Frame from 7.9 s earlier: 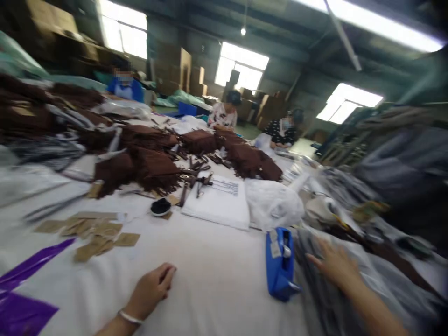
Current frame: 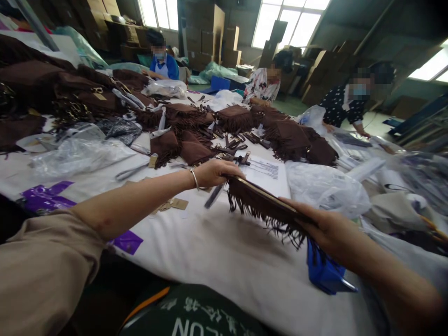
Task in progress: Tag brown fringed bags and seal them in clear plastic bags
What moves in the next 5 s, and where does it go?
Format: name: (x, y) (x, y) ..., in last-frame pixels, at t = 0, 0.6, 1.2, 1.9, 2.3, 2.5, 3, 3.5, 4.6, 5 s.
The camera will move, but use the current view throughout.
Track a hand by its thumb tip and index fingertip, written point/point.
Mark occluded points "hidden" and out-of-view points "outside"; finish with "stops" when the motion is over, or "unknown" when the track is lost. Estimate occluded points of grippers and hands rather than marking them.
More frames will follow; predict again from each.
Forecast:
brown fringed bag: (270, 205) (248, 240) (246, 244) (245, 236) (246, 242) (246, 238) (242, 232) (243, 236) (245, 241) (246, 247)
left hand: (232, 181)/(245, 180) (204, 250)/(218, 251) (212, 199)/(218, 194) (206, 255)/(205, 252) (209, 253)/(208, 269) (202, 239)/(208, 252) (193, 215)/(197, 215) (180, 214)/(183, 208) unknown
right hand: (297, 221)/(281, 201) (262, 281)/(244, 265) (225, 262)/(220, 240) (232, 253)/(222, 236) (219, 259)/(208, 237) (225, 251)/(214, 232) (226, 247)/(215, 229) (225, 247)/(213, 229) (215, 262)/(210, 242) (215, 264)/(210, 241)

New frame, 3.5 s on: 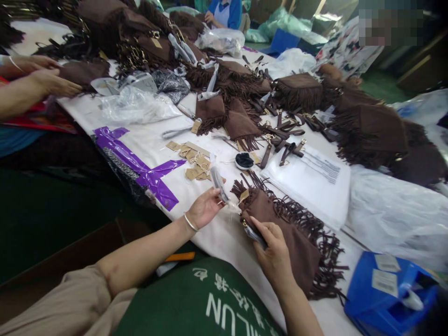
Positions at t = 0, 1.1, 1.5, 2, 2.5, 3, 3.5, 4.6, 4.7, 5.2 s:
brown fringed bag: (287, 238) (288, 244) (282, 248) (284, 243) (287, 248) (287, 244) (283, 244) (286, 243) (285, 244) (289, 251)
right hand: (259, 239)/(252, 217) (248, 251)/(245, 228) (244, 248)/(243, 225) (250, 245)/(244, 222) (256, 249)/(251, 228) (263, 249)/(255, 223) (260, 254)/(251, 227) (345, 330)/(328, 309) (340, 335)/(313, 316) (370, 316)/(320, 267)

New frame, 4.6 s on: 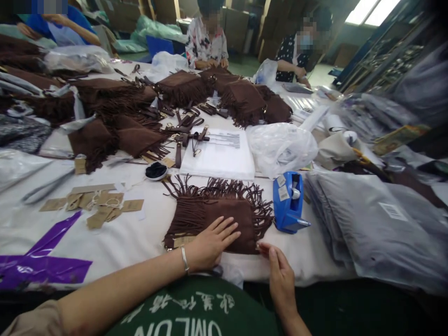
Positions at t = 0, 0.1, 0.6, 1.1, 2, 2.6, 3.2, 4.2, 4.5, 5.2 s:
brown fringed bag: (216, 221) (216, 222) (217, 227) (209, 222) (214, 226) (209, 214) (208, 226) stops
left hand: (222, 254)/(242, 234) (225, 255)/(246, 239) (223, 255)/(241, 244) (231, 268)/(247, 261) (187, 187)/(191, 196) (206, 186)/(212, 193) (201, 250)/(210, 239) (185, 200)/(182, 193) (192, 213)/(188, 211) (187, 225)/(190, 223)
right hand: (271, 250)/(263, 244) (271, 256)/(259, 257) (276, 228)/(244, 220) (229, 227)/(232, 208) (241, 191)/(231, 199) (229, 181)/(220, 187) (238, 209)/(225, 205) (209, 224)/(203, 208) (209, 224)/(203, 208) (192, 203)/(187, 192)

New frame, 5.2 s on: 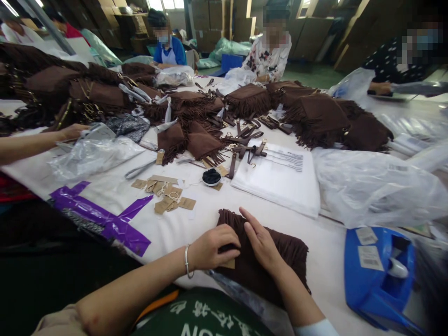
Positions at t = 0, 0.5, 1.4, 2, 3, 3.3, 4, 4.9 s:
brown fringed bag: (259, 258) (259, 256) (254, 262) (261, 278) (261, 271) (265, 266) (288, 253) (310, 234)
left hand: (239, 249)/(241, 246) (240, 225)/(240, 222) (217, 259)/(227, 249) (228, 225)/(230, 209) (237, 277)/(245, 273) (215, 181)/(215, 180) (264, 181)/(262, 181) (265, 181)/(262, 182)
right hand: (247, 224)/(242, 208) (262, 215)/(254, 203) (253, 272)/(242, 253) (308, 263)/(319, 245) (235, 244)/(230, 226) (231, 251)/(226, 232) (232, 250)/(229, 229) (271, 185)/(267, 185)

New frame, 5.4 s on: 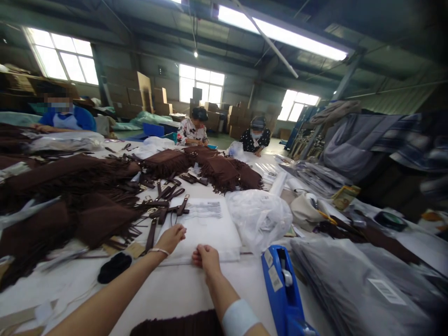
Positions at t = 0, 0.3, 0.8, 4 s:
brown fringed bag: (178, 326) (178, 326) (178, 326) outside
clear plastic bag: (201, 229) (202, 228) (201, 228) outside
left hand: (189, 233)/(188, 237) (191, 247)/(188, 253) (180, 218)/(180, 226) outside

